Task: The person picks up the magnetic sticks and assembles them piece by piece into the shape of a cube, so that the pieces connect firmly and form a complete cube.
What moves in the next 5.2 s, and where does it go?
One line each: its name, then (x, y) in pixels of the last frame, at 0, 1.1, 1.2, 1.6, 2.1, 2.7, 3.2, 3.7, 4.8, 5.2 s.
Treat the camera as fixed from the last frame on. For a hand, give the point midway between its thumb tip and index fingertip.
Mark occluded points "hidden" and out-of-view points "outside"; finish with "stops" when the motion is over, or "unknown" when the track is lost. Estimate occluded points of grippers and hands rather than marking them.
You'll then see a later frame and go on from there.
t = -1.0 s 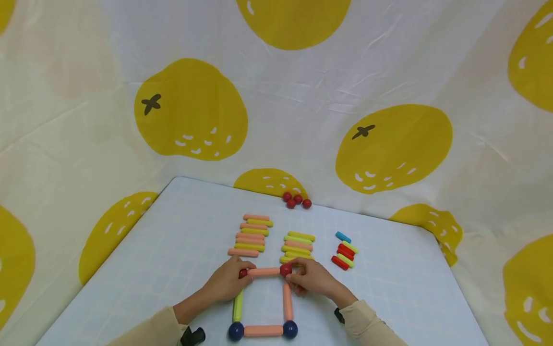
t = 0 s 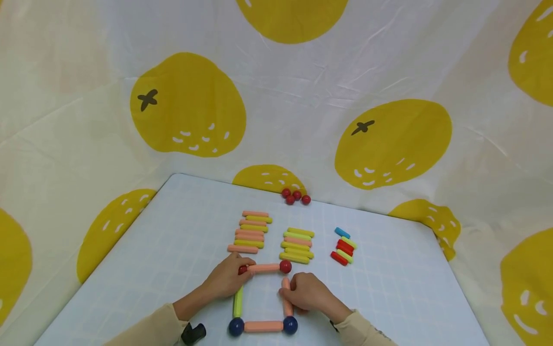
magnetic stick and ball frame: (263, 298) (271, 293) (271, 292) stops
short red magnetic stick: (339, 259) (339, 259) (339, 259) (338, 257) (335, 259) (303, 259) (270, 272) (264, 267) stops
long yellow magnetic stick: (295, 258) (295, 258) (295, 258) (295, 258) (295, 258) (295, 258) (295, 258) (295, 258) (297, 257) (292, 269)
left hand: (253, 274) (260, 269) (261, 268) (265, 266) (264, 266) (265, 267) (264, 272) stops
right hand: (284, 300) (291, 295) (293, 294) (340, 263) (340, 269) (303, 269) (272, 285) (266, 281) (306, 267) (301, 283)

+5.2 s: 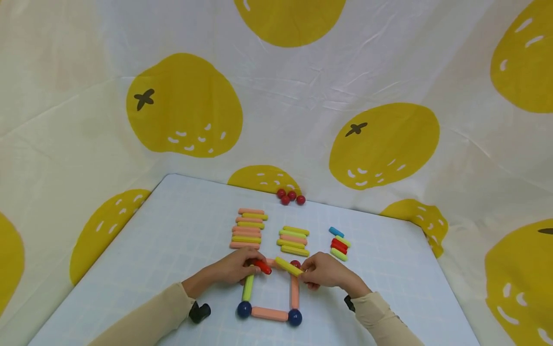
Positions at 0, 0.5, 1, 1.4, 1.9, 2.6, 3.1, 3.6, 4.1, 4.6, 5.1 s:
magnetic stick and ball frame: (272, 289) (272, 289) (274, 283) (275, 281) (275, 279) (277, 273) stops
red magnetic ball: (296, 265) (296, 265) (295, 260) (296, 257) (297, 257) (300, 252) stops
short red magnetic stick: (263, 266) (263, 266) (265, 261) (266, 259) (266, 258) (268, 253) (268, 252) (267, 252) (267, 253) (267, 257) (268, 258)
long yellow magnetic stick: (289, 267) (286, 278) (286, 276) (307, 268) (329, 280) (324, 274) (307, 264) (288, 266) (287, 269) (283, 275) (283, 275)
left hand: (262, 270) (262, 270) (263, 266) (264, 265) (264, 263) (265, 257) stops
right hand: (298, 281) (297, 293) (296, 292) (318, 273) (325, 269) (329, 290) (312, 280) (293, 284) (292, 285) (289, 294) (288, 292)

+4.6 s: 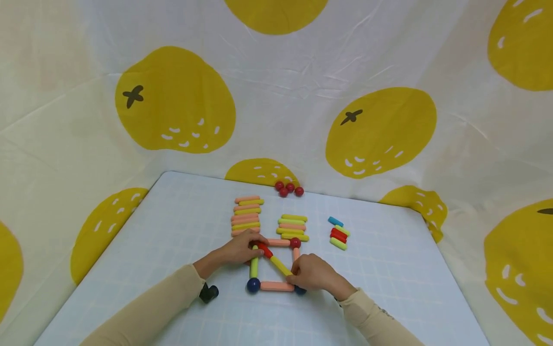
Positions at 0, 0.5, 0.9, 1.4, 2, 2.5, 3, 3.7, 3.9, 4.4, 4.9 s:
long yellow magnetic stick: (282, 267) (282, 268) (286, 278) stops
long yellow magnetic stick: (295, 236) (295, 236) (295, 236) (295, 238) (291, 228) (272, 235) (262, 237) (261, 237) stops
right hand: (288, 286) (288, 284) (301, 254) (304, 242) (300, 234) (281, 234) (268, 237) (272, 217) (284, 199) (282, 190) (278, 195)

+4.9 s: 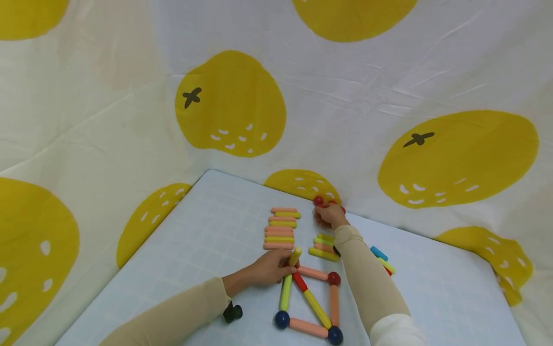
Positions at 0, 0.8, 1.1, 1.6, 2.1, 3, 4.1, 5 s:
red magnetic ball: (325, 206) (310, 226) (304, 239) (298, 243) stops
long yellow magnetic stick: (323, 255) (323, 255) (323, 255) (323, 255) (323, 255) (323, 255) (325, 250) (310, 280)
left hand: (296, 273) (297, 272) (297, 272) (297, 271) (295, 253) (301, 242) stops
right hand: (317, 211) (309, 227) (301, 242) (295, 247) (296, 246) (333, 253) (325, 256) (308, 289)

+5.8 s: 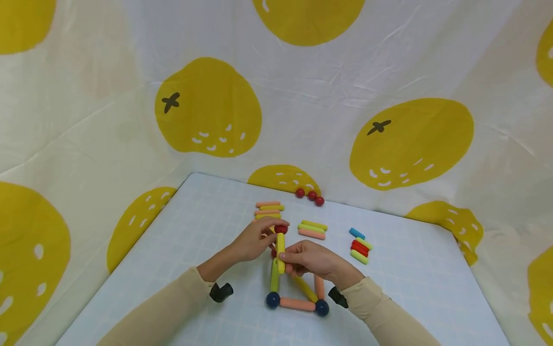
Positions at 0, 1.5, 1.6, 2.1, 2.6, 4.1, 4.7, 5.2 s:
red magnetic ball: (320, 201) (320, 201) (320, 201) (320, 201) (318, 200) (317, 205) (302, 239) (292, 270)
right hand: (280, 265) (285, 257) (293, 247) (322, 212) (321, 202) (314, 205) (299, 241) (289, 272)

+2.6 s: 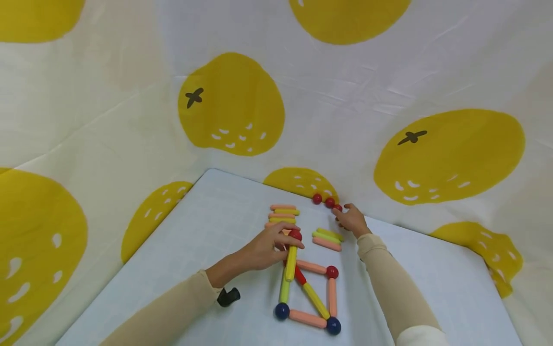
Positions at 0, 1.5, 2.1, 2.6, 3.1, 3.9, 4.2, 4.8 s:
red magnetic ball: (338, 209) (338, 215) (322, 254) (311, 289) (302, 298) (299, 293) (299, 293) (296, 289)
right hand: (339, 210) (333, 214) (315, 252) (303, 286) (295, 296) (293, 289) (292, 289) (325, 262)

